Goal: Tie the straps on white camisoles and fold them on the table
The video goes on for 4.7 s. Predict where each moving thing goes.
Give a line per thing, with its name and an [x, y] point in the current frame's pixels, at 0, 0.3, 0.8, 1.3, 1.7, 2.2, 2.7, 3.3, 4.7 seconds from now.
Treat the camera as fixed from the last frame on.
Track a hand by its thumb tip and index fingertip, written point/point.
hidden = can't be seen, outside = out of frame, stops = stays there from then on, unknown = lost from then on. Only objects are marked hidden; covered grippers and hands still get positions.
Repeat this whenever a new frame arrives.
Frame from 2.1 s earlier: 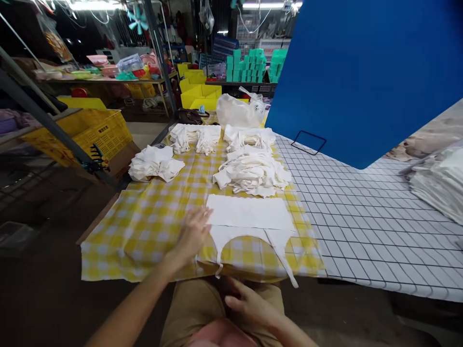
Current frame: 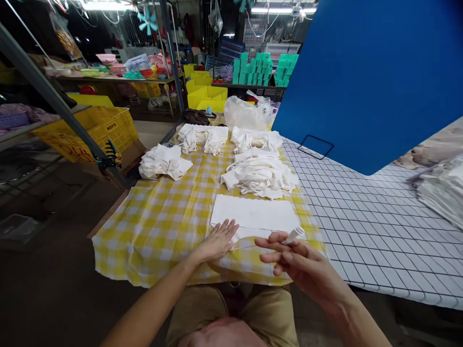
left hand: [230, 245]/[238, 226] [229, 244]/[240, 228] [232, 230]/[241, 223] [237, 235]/[237, 240] [232, 235]/[233, 240] [234, 224]/[234, 227] [235, 223]/[235, 226] [237, 220]/[238, 221] [226, 227]/[238, 224]
right hand: [281, 251]/[268, 241] [281, 221]/[269, 232] [265, 216]/[262, 234] [241, 239]/[238, 239] [243, 236]/[239, 241] [247, 222]/[246, 228] [247, 223]/[246, 228] [245, 217]/[240, 221] [243, 271]/[242, 262]

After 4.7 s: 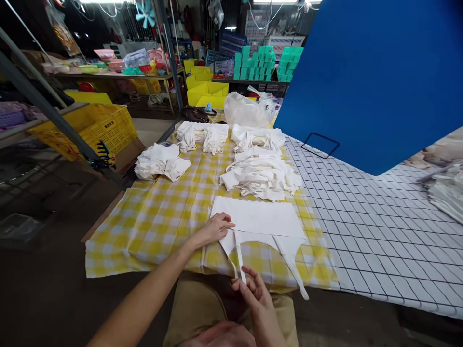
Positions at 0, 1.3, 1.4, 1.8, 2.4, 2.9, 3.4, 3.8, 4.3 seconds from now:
white camisole: [258, 223] [256, 223] [257, 222] [266, 193] [254, 249] [254, 254] [260, 252] [173, 272] [162, 232]
left hand: [225, 231]/[237, 228] [219, 205]/[217, 201] [219, 204]/[219, 201] [225, 179]/[222, 180] [190, 261]/[210, 258] [193, 263]/[206, 263] [178, 209]/[184, 207] [86, 215]/[104, 207] [128, 207]/[130, 212]
right hand: [241, 280]/[241, 269] [288, 211]/[293, 211] unknown

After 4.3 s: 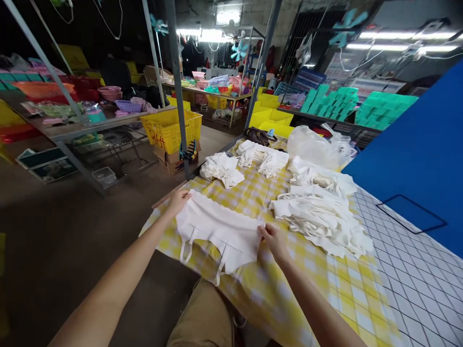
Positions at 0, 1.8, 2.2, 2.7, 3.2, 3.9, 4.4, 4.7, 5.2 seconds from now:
white camisole: [218, 229] [230, 212] stops
white camisole: hidden [319, 211] [371, 206] outside [367, 288] [306, 282] [307, 280] [312, 281] [327, 289]
left hand: [191, 195]/[189, 199] [259, 202]/[262, 197] [230, 175]/[228, 173] [336, 257]/[320, 214] [310, 268]/[302, 272] [305, 252]/[306, 253] [301, 256]/[293, 250] [308, 253]/[301, 254] [316, 253]/[324, 260]
right hand: [260, 224]/[266, 236] [330, 198]/[330, 200] [409, 188]/[403, 189] outside [427, 248]/[421, 253] [323, 256]/[315, 255] [367, 271]/[362, 267] [327, 295]/[328, 306] [354, 287]/[342, 278]

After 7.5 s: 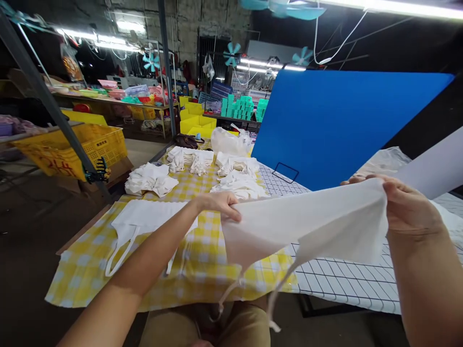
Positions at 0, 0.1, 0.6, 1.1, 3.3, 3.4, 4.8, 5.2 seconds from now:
white camisole: [307, 225] [297, 224] [269, 213] [220, 235] [259, 245] [240, 237] [235, 234] [235, 234]
left hand: [240, 225]/[239, 222] [227, 213]/[224, 212] [209, 200]/[201, 201] [241, 207]/[235, 212] [196, 204]/[194, 207] [207, 213]/[207, 215] [219, 240]/[217, 225] [264, 259]/[265, 242]
right hand: [379, 180]/[355, 186] [368, 182]/[352, 187] [322, 189]/[317, 196] [231, 211]/[231, 212] [320, 218]/[320, 222] [278, 221]/[283, 224] [281, 256]/[279, 260] [260, 295]/[254, 301]

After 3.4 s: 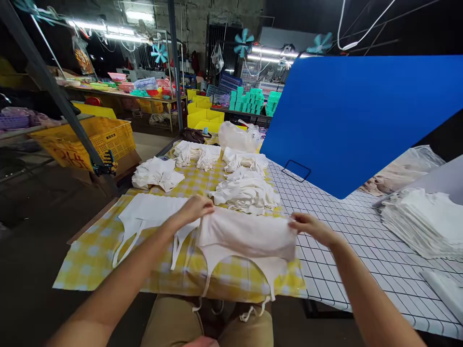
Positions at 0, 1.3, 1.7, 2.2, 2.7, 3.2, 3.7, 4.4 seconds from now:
white camisole: [247, 239] [241, 234] [241, 234] [240, 236] [240, 235] stops
left hand: [213, 211]/[213, 213] [224, 239]/[223, 223] [270, 261]/[272, 243] [274, 275]/[273, 246] [274, 275]/[274, 247] unknown
right hand: [289, 224]/[294, 227] [290, 260]/[287, 263] [266, 299]/[259, 303] [323, 318]/[321, 326] [285, 282]/[280, 285] [278, 271]/[280, 272] [282, 262]/[283, 262] [288, 256]/[284, 258]

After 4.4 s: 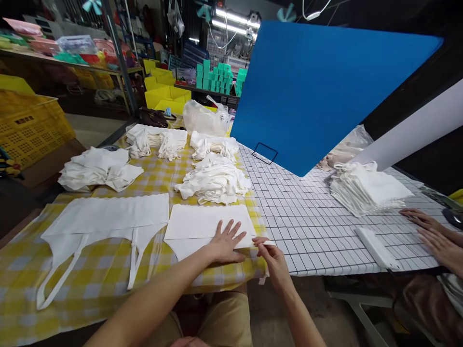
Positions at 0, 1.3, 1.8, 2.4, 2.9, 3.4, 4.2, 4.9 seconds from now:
bunch of white camisoles: [214, 179] [225, 167] [358, 154] [340, 217] [340, 217] hidden hidden hidden
right hand: [258, 243]/[255, 245] [242, 152]/[240, 149] [452, 103]/[426, 110] [270, 187]/[274, 176] [232, 165]/[231, 164] [227, 177]/[227, 171] [251, 241]/[254, 248] [271, 230]/[271, 225]

